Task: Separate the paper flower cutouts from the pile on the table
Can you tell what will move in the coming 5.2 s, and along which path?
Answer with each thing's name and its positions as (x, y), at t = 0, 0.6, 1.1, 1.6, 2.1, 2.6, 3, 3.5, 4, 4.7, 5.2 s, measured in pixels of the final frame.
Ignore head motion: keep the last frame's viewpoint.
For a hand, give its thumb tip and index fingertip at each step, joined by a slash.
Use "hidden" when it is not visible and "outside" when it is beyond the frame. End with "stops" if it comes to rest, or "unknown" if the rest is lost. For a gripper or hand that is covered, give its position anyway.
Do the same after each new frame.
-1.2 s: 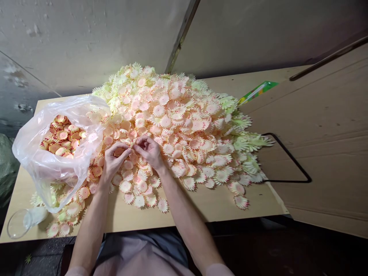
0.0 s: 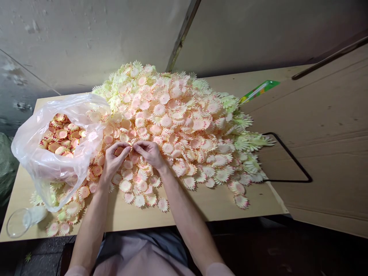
stack of pink paper flower cutouts: (132, 146) (132, 146) (131, 146) (129, 145) (132, 143) (119, 148) (132, 144) stops
left hand: (131, 148)/(130, 147) (132, 149)/(130, 148) (131, 149)/(130, 149) (131, 147)/(129, 150) (130, 147)/(128, 149) (117, 146)/(115, 151) (128, 148)/(130, 149) stops
right hand: (133, 147)/(132, 149) (132, 149)/(131, 148) (134, 148)/(133, 150) (138, 142)/(137, 146) (145, 137)/(141, 141) (145, 136)/(144, 140) (136, 143)/(134, 146) (135, 146)/(131, 147) (132, 147)/(129, 146) (133, 146)/(131, 142) (133, 146)/(132, 141)

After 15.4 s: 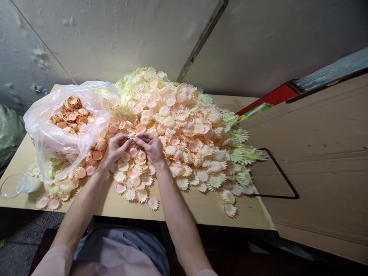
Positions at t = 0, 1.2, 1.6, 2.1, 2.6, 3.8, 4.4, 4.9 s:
stack of pink paper flower cutouts: (132, 137) (123, 135) (132, 132) (135, 136) (135, 136) (128, 136) (134, 137) (133, 138)
left hand: (133, 140)/(132, 140) (126, 133)/(126, 137) (130, 137)/(129, 129) (132, 138)/(133, 135) (134, 139)/(134, 137) (127, 135)/(128, 138) (134, 139)/(133, 138) (133, 139)/(133, 138)
right hand: (136, 140)/(138, 136) (158, 130)/(161, 134) (143, 136)/(145, 136) (136, 140)/(136, 137) (137, 140)/(135, 138) (141, 135)/(139, 137) (135, 141)/(134, 140) (134, 140)/(134, 142)

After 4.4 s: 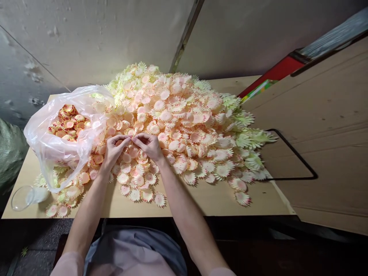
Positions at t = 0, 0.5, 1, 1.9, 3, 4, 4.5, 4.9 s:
stack of pink paper flower cutouts: (131, 137) (130, 138) (131, 138) (127, 137) (130, 136) (120, 134) (134, 139) (134, 140)
left hand: (131, 139)/(131, 139) (130, 139)/(130, 139) (131, 139)/(131, 139) (125, 135)/(124, 137) (129, 136)/(127, 137) (126, 138)/(119, 131) (138, 147)/(135, 133) (136, 146)/(134, 134)
right hand: (132, 141)/(132, 140) (132, 141)/(132, 142) (133, 141)/(132, 140) (140, 140)/(141, 143) (144, 138)/(143, 141) (141, 133)/(142, 135) (137, 141)/(136, 143) (137, 140)/(136, 142)

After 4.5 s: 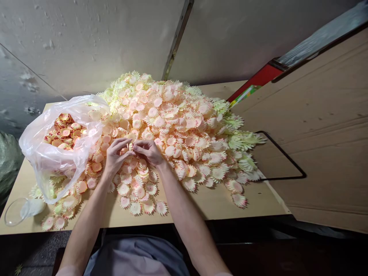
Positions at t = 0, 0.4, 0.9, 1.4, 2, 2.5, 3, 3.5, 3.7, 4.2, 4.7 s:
stack of pink paper flower cutouts: (131, 146) (131, 147) (126, 143) (123, 143) (119, 139) (121, 142) (123, 142) (130, 146) (131, 147) (132, 147) (134, 143)
left hand: (135, 154)/(132, 140) (134, 153)/(131, 141) (130, 149)/(125, 138) (127, 146)/(126, 144) (122, 143)/(115, 134) (126, 145)/(121, 139) (129, 147)/(122, 138) (133, 153)/(129, 142) (134, 156)/(130, 142) (135, 154)/(132, 141) (131, 149)/(130, 145)
right hand: (134, 148)/(133, 150) (134, 147)/(133, 149) (139, 141)/(137, 143) (139, 141)/(137, 143) (139, 141)/(137, 143) (139, 140)/(137, 143) (138, 141)/(137, 144) (133, 150)/(132, 149) (134, 148)/(133, 150) (135, 146)/(135, 148) (139, 141)/(139, 144)

